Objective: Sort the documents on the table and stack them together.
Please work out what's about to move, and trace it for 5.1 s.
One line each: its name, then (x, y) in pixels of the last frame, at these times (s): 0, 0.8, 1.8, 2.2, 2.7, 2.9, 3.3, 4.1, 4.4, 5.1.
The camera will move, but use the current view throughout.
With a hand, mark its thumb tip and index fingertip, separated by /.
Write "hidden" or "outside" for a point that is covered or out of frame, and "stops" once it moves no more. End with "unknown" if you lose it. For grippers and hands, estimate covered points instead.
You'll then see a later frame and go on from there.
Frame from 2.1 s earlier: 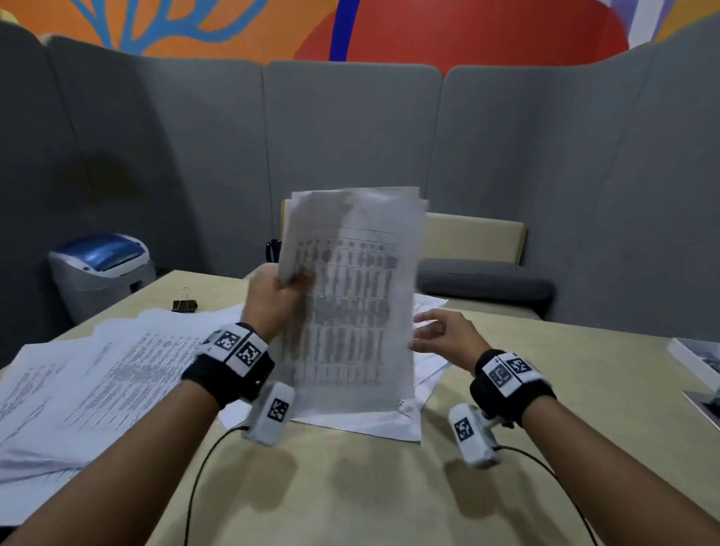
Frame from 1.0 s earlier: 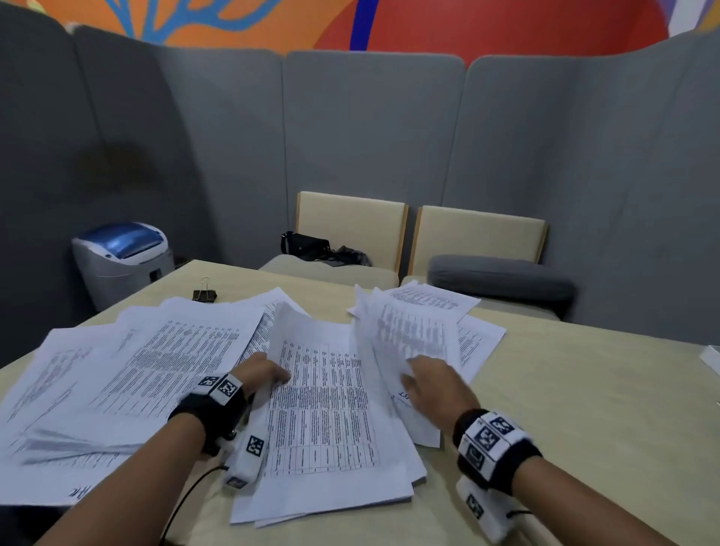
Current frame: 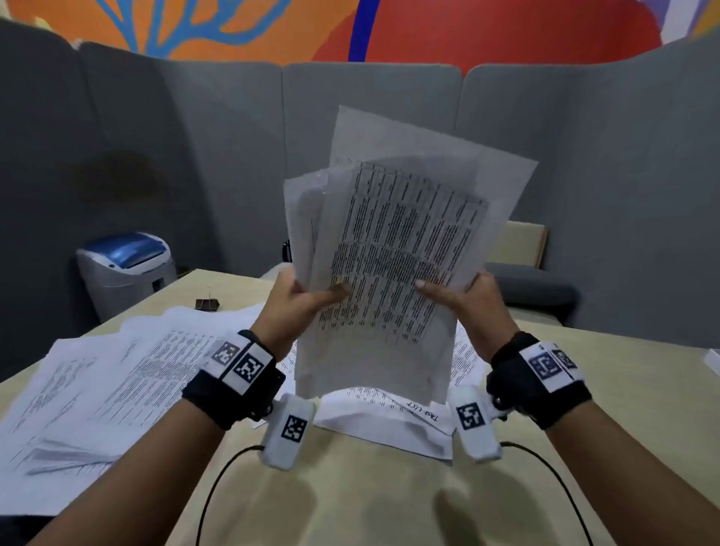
stack of printed documents: (382, 270) (368, 317) (374, 319) (321, 332) (304, 417) (314, 412) (305, 426) (355, 436) (354, 438) (389, 419)
sheet headed Task List: (411, 411) (411, 411) (411, 411) (411, 411) (443, 386) (415, 415) (358, 400) (365, 431) (365, 438) hidden
loose printed sheets: (435, 313) (435, 313) (435, 313) (435, 313) (435, 313) (435, 313) (435, 313) (435, 313) (442, 335) (444, 361)
left hand: (347, 290)/(346, 269) (282, 221)/(303, 247) (322, 298)/(322, 281) (286, 315)/(278, 322) (267, 399)/(269, 387) (276, 390)/(278, 380) (336, 379)/(336, 376) (310, 397)/(303, 399) (311, 397)/(301, 399) (377, 381)/(365, 347)
right hand: (417, 288)/(425, 267) (414, 274)/(419, 264) (406, 315)/(414, 288) (420, 405)/(430, 365) (451, 405)/(458, 411) (414, 389)/(424, 400) (341, 326)/(327, 343) (454, 372)/(455, 379) (467, 373)/(467, 385) (359, 321)/(352, 311)

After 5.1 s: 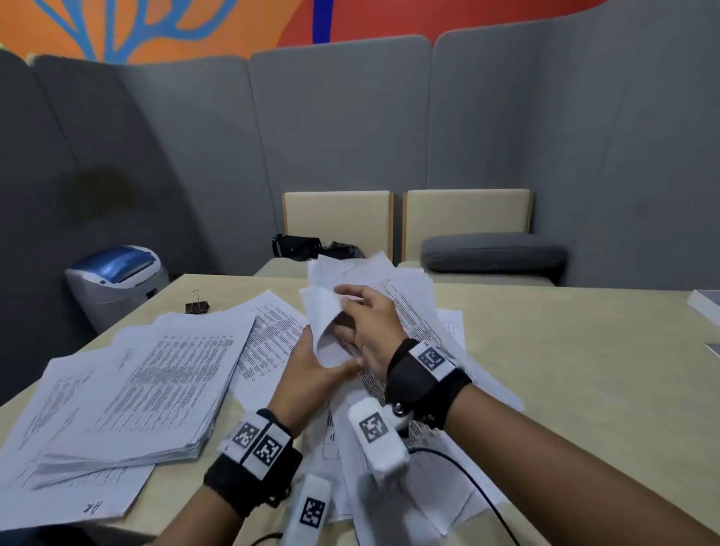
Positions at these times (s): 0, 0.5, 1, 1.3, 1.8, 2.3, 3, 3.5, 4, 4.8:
stack of printed documents: (377, 394) (347, 238) (342, 306) (339, 320) (274, 396) (285, 404) (287, 422) (338, 423) (379, 342) (323, 303)
single printed sheet: (450, 332) (450, 332) (450, 332) (450, 332) (450, 332) (428, 359) (411, 355) (357, 387) hidden hidden
left hand: (362, 359)/(347, 328) (289, 243)/(281, 226) (299, 264)/(298, 256) (303, 315)/(305, 310) (237, 370)/(227, 372) (250, 380)/(239, 378) (258, 397)/(243, 386) (310, 384)/(304, 390) (342, 344)/(335, 334) (278, 330)/(274, 341)
right hand: (339, 303)/(330, 295) (385, 250)/(395, 230) (374, 265)/(386, 245) (370, 332)/(376, 312) (427, 433)/(441, 412) (399, 432)/(405, 372) (430, 405)/(428, 409) (335, 444)/(324, 439) (420, 316)/(459, 283) (397, 354)/(396, 335)

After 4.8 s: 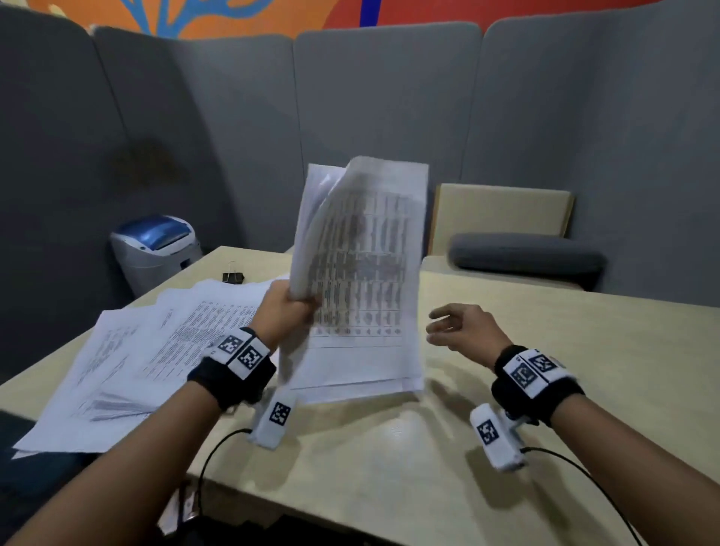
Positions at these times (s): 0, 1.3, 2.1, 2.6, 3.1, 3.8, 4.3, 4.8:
stack of printed documents: (360, 281) (262, 360) (396, 282) (398, 288) (401, 288) (341, 322) (352, 326) (355, 340)
thick pile of printed sheets: (186, 343) (186, 343) (186, 343) (186, 343) (186, 343) (186, 343) (186, 343) (193, 325)
left hand: (316, 303)/(311, 313) (224, 371)/(218, 368) (353, 301)/(351, 293) (365, 275)/(363, 263) (285, 312)/(281, 306) (174, 361)/(128, 362) (181, 344)/(157, 334) (188, 343)/(180, 330)
right hand: (428, 339)/(427, 321) (428, 304)/(437, 303) (440, 286)/(463, 271) (422, 279)/(425, 255) (419, 302)/(427, 298) (358, 333)/(368, 327) (362, 334)/(376, 330) (372, 348)/(383, 345)

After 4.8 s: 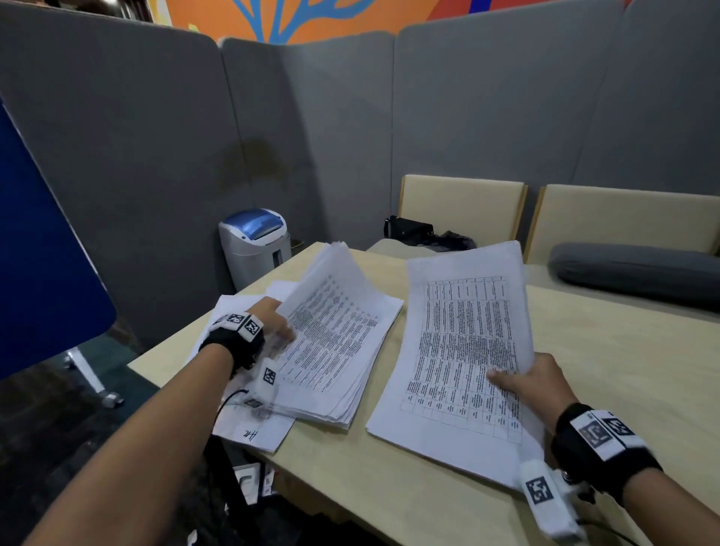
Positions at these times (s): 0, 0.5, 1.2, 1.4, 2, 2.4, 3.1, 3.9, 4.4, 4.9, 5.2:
stack of printed documents: (464, 360) (534, 375) (565, 315) (611, 282) (652, 281) (630, 345) (669, 339) (621, 409) (555, 364) (540, 406) (506, 406)
thick pile of printed sheets: (326, 335) (439, 339) (599, 323) hidden hidden hidden hidden hidden hidden hidden hidden
left hand: (294, 339)/(286, 324) (384, 336)/(388, 321) (520, 310)/(487, 283) (547, 287)/(535, 267) (584, 281)/(571, 263) (559, 383)/(547, 357) (524, 313)/(504, 293) (511, 284)/(514, 282) (508, 333)/(506, 328) (381, 320)/(375, 328) (277, 349)/(248, 349)
right hand: (485, 373)/(497, 371) (528, 374)/(519, 356) (625, 373)/(620, 345) (665, 348)/(664, 301) (705, 307)/outside (696, 356)/outside outside outside (694, 324)/(685, 303) (581, 429)/(560, 393) (549, 427)/(533, 406)

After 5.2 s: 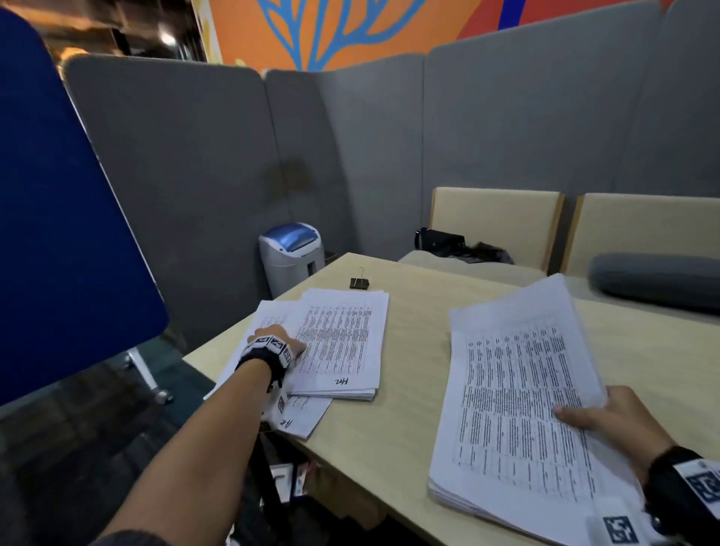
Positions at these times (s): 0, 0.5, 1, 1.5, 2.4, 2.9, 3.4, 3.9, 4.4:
stack of printed documents: (523, 405) (512, 412) (507, 411) (501, 419) (504, 409) (507, 408) (498, 405) (505, 413) (564, 303)
pile of sheets marked HR: (338, 340) (346, 342) (375, 324) (503, 402) (503, 398) (503, 398) (505, 398) hidden hidden
few sheets marked HR: (264, 326) (264, 326) (264, 326) (264, 326) (264, 326) (326, 355) (408, 275) (532, 416) (598, 303)
left hand: (309, 348)/(284, 348) (318, 350)/(296, 345) (332, 330)/(335, 317) (449, 401)/(447, 386) (302, 343)/(263, 348) (307, 353)/(262, 344) (352, 275)/(353, 259) (474, 389)/(434, 387) (509, 300)/(504, 284)
right hand: (561, 422)/(553, 409) (533, 417)/(541, 405) (540, 416)/(546, 400) (565, 378)/(556, 383) (540, 407)/(549, 394) (549, 415)/(553, 396) (546, 412)/(551, 394) (571, 373)/(565, 371) (620, 340)/(622, 302)

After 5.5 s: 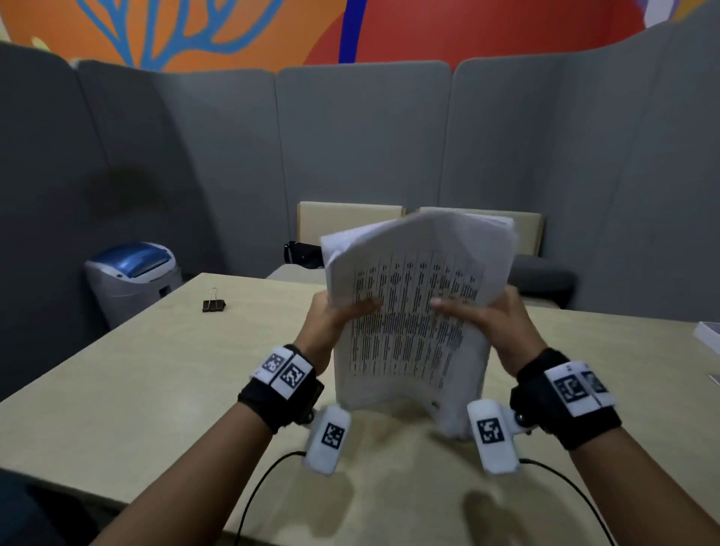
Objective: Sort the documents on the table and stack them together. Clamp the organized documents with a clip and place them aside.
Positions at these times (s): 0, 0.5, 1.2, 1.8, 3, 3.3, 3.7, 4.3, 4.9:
stack of printed documents: (414, 321) (427, 321) (415, 354) (421, 358) (394, 299) (417, 324) (415, 331) (389, 305) (383, 305)
left hand: (380, 303)/(376, 286) (400, 293)/(387, 297) (348, 333)/(341, 315) (350, 354)/(348, 339) (344, 308)/(341, 294) (375, 294)/(373, 283) (377, 316)/(375, 310) (263, 190)/(300, 210) (216, 292)/(211, 280)
right hand: (436, 306)/(442, 277) (438, 265)/(471, 257) (484, 356)/(490, 319) (483, 372)/(484, 346) (430, 274)/(435, 256) (447, 309)/(453, 286) (431, 342)/(446, 320) (411, 314)/(415, 296) (399, 311)/(401, 294)

